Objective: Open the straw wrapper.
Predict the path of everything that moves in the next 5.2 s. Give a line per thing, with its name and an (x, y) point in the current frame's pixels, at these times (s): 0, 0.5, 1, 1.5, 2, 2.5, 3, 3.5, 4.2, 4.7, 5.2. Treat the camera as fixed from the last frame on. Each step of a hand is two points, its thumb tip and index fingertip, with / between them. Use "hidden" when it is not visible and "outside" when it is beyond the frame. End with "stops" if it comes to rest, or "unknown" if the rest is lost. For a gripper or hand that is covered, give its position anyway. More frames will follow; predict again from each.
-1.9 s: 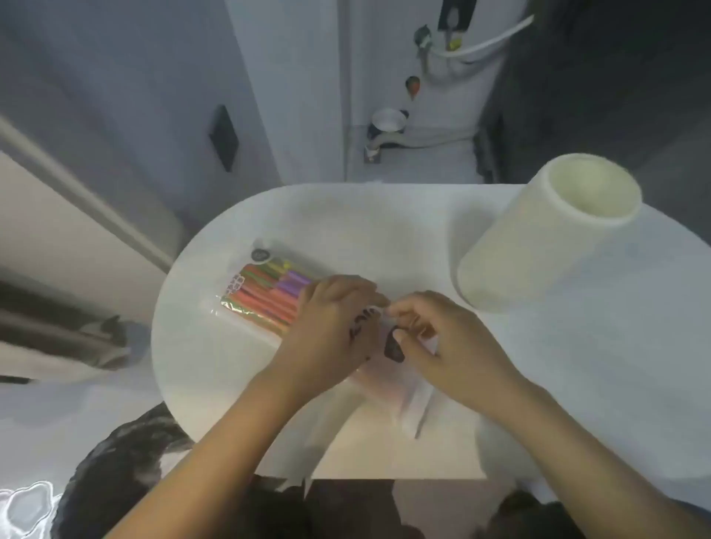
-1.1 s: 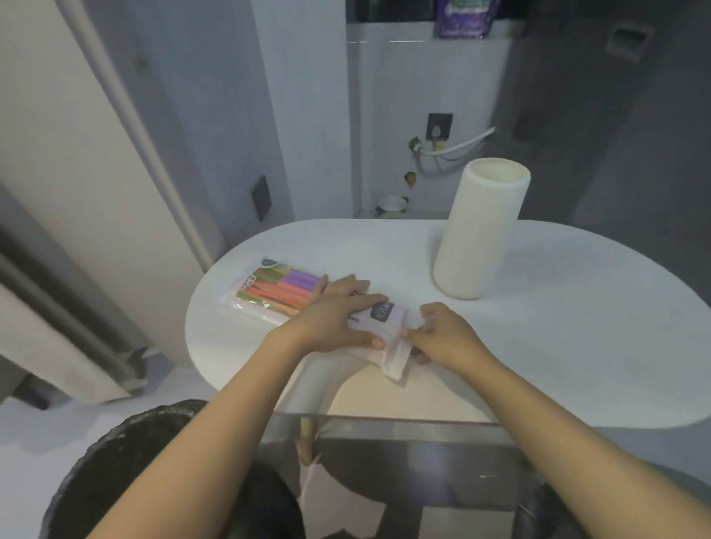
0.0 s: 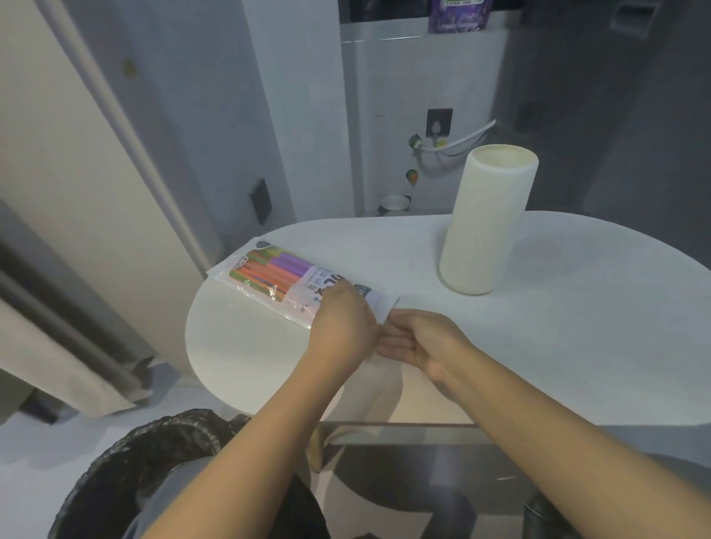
plastic straw packet: (302, 287) (306, 281) (313, 271) (325, 254) (327, 244) (325, 257) (338, 266) (345, 256) (305, 207) (315, 204) (313, 194)
left hand: (368, 316)/(365, 316) (362, 307)/(361, 299) (365, 308)/(364, 311) (340, 286)/(346, 294) (353, 277)/(352, 283) (373, 273)/(380, 275) (342, 274)/(339, 279) (348, 248)/(380, 255) (366, 226)/(343, 211) (388, 241)/(349, 215) (390, 241)/(366, 223)
right hand: (391, 320)/(382, 319) (384, 318)/(376, 315) (378, 309)/(374, 311) (367, 298)/(373, 308) (384, 271)/(397, 250) (387, 268)/(373, 283) (402, 268)/(385, 264) (405, 267)/(396, 271) (415, 259)/(389, 273) (411, 266)/(384, 270) (413, 259)/(380, 262)

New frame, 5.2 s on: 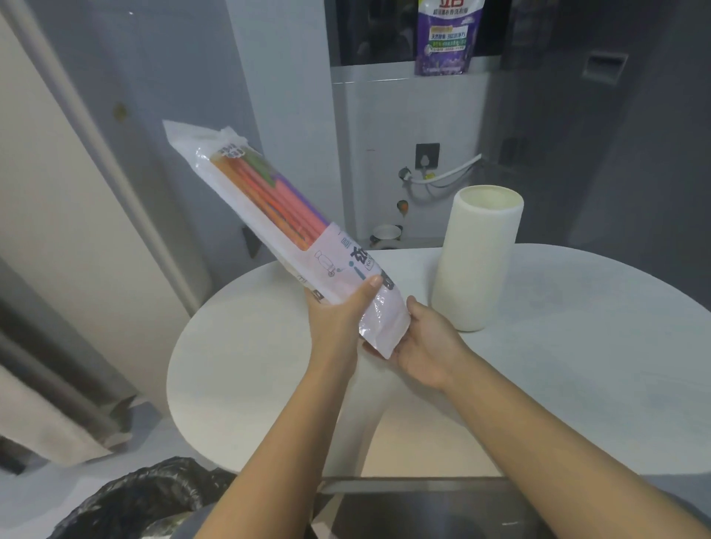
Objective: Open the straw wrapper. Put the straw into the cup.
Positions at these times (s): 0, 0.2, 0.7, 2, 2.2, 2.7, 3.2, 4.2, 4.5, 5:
plastic straw packet: (302, 235) (295, 232) (271, 255) (258, 282) (261, 300) (244, 276) (244, 258) (272, 251) (282, 246) (283, 245)
bunch of green, yellow and red straws: hidden hidden hidden (366, 286) (382, 305) (425, 230) (446, 191) outside (548, 101) (509, 207)
left hand: (379, 281)/(356, 262) (377, 278)/(355, 259) (342, 269)/(330, 257) (333, 261)/(332, 256) (347, 279)/(346, 269) (323, 236)/(333, 233) (322, 222)/(329, 221) (344, 235)/(341, 233) (353, 231)/(350, 229) (356, 231)/(354, 231)
right hand: (404, 297)/(370, 300) (403, 298)/(371, 302) (395, 295)/(387, 313) (429, 264)/(422, 264) (424, 267)/(417, 272) (521, 176)/(485, 189) (522, 124)/(494, 159) outside (551, 14)/(528, 77) (483, 151)/(494, 157)

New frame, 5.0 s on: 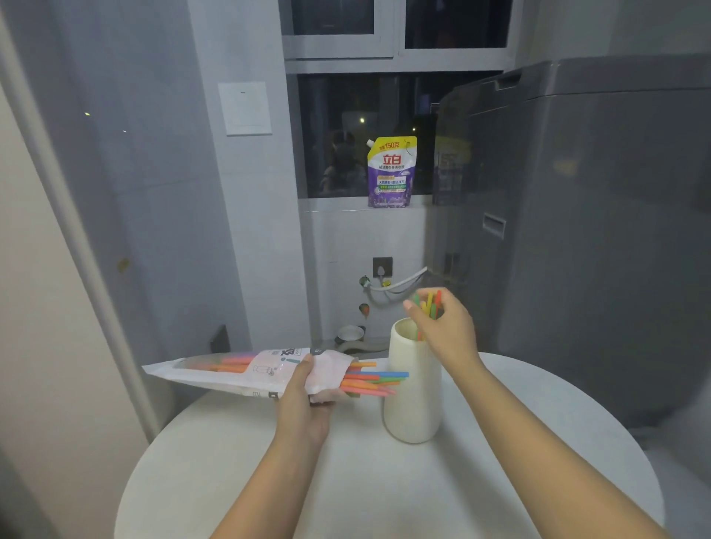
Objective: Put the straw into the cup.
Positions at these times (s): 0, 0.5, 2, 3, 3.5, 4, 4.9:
plastic straw packet: (251, 373) (237, 374) (235, 390) (225, 405) (231, 404) (236, 401) (237, 399)
bunch of blue, red, pink and green straws: hidden hidden (368, 377) (476, 272) (506, 230) (481, 229) (428, 320)
left hand: (314, 358)/(312, 357) (300, 356)/(302, 354) (302, 367)/(301, 365) (292, 373)/(301, 368) (298, 375)/(308, 367) (302, 376)/(309, 371) (306, 372)/(319, 369)
right hand: (406, 299)/(415, 301) (401, 336)/(403, 321) (377, 344)/(363, 349) (511, 197)/(501, 244) (530, 155)/(519, 195) (481, 161)/(487, 207) (413, 269)/(414, 288)

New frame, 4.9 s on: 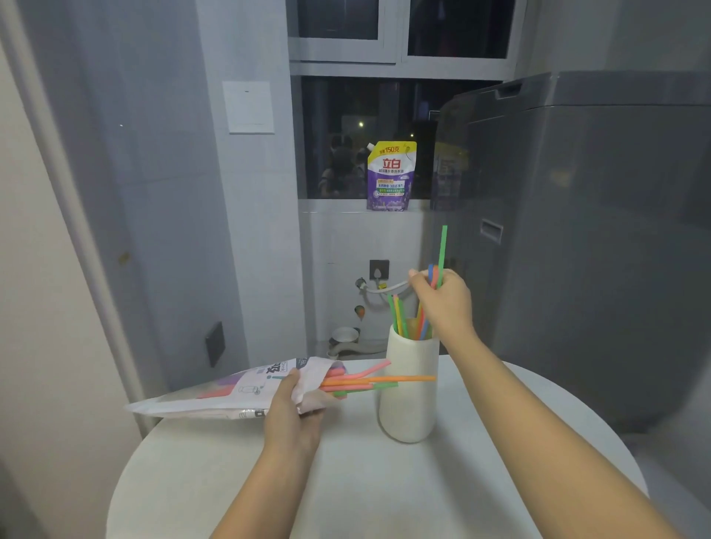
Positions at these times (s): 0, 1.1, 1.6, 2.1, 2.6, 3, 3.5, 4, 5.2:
plastic straw packet: (235, 393) (231, 380) (224, 379) (205, 388) (213, 386) (237, 388) (241, 398) stops
bunch of blue, red, pink and green straws: (427, 320) (416, 349) (416, 349) (416, 349) (416, 349) (416, 349) hidden hidden hidden
bunch of green, pink and orange straws: hidden (291, 381) (287, 382) (311, 377) (299, 378) (310, 381) (394, 344) (403, 318) (436, 285)
left hand: (304, 368)/(318, 366) (300, 361)/(309, 357) (299, 361)/(302, 360) (283, 363)/(280, 363) (288, 363)/(287, 360) (309, 364)/(310, 363) (302, 366)/(317, 360) (299, 366)/(298, 361) (301, 372)/(316, 363)
right hand: (413, 269)/(414, 288) (371, 358)/(363, 356) (347, 380)/(350, 379) (389, 351)/(386, 350) (377, 353)/(380, 340) (344, 354)/(349, 335) (438, 286)/(416, 324) (453, 242)/(435, 289) (436, 216)/(427, 251)

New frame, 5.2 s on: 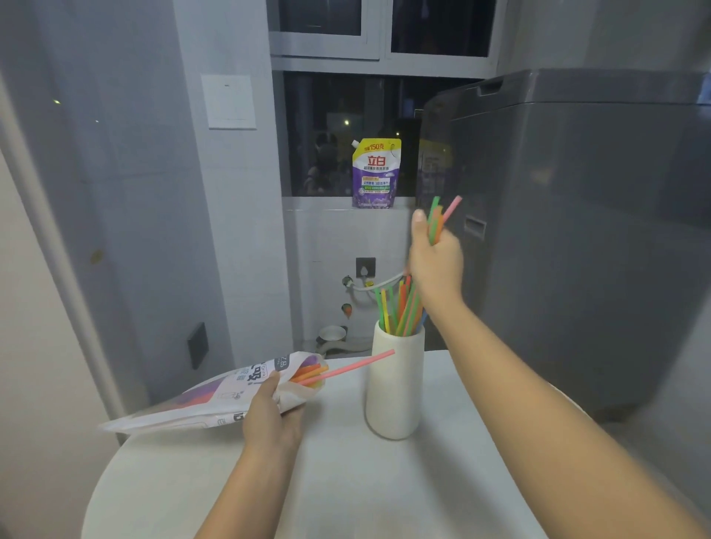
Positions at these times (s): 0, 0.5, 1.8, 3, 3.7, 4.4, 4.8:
plastic straw packet: (218, 398) (217, 397) (217, 374) (215, 379) (221, 382) (225, 394) (225, 388)
bunch of green, pink and orange straws: (420, 280) (397, 343) hidden hidden hidden hidden hidden
bunch of wide purple and yellow straws: hidden hidden hidden (304, 362) (351, 351) (429, 284) (445, 256)
left hand: (285, 371)/(300, 362) (284, 370)/(283, 366) (288, 360)/(291, 351) (297, 364)/(291, 351) (300, 363)/(292, 353) (297, 371)/(298, 361) (302, 367)/(299, 355)
right hand: (419, 211)/(411, 246) (393, 274)/(403, 241) (342, 369)/(335, 351) (366, 351)/(361, 348) (382, 331)/(382, 325) (445, 226)/(429, 271) (451, 195)/(445, 231)

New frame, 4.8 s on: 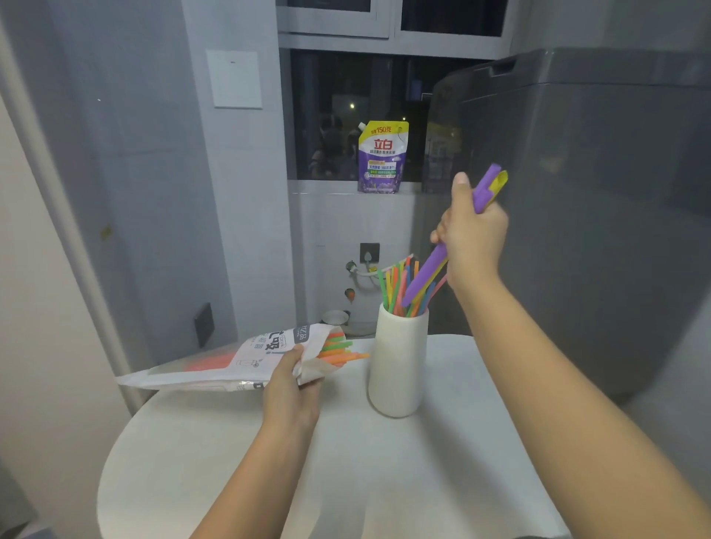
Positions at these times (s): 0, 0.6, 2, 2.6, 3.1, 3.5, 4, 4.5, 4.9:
bunch of wide purple and yellow straws: (452, 237) (404, 321) hidden hidden hidden hidden hidden hidden hidden
bunch of orange and green straws: hidden hidden (324, 340) (329, 338) (360, 330) (415, 307) (470, 236) (424, 273) (399, 325)
left hand: (307, 345)/(304, 334) (307, 338)/(296, 329) (302, 340)/(293, 330) (300, 339)/(290, 330) (300, 342)/(294, 332) (301, 343)/(296, 334) (307, 346)/(307, 341) (312, 345)/(312, 334) (311, 343)/(306, 333)
right hand: (461, 175)/(453, 211) (411, 259)/(403, 241) (385, 325)/(377, 325) (375, 320)/(375, 312) (408, 303)/(378, 305) (456, 277)/(431, 286) (509, 182)/(490, 195) (433, 216)/(420, 231) (400, 268)/(408, 241)

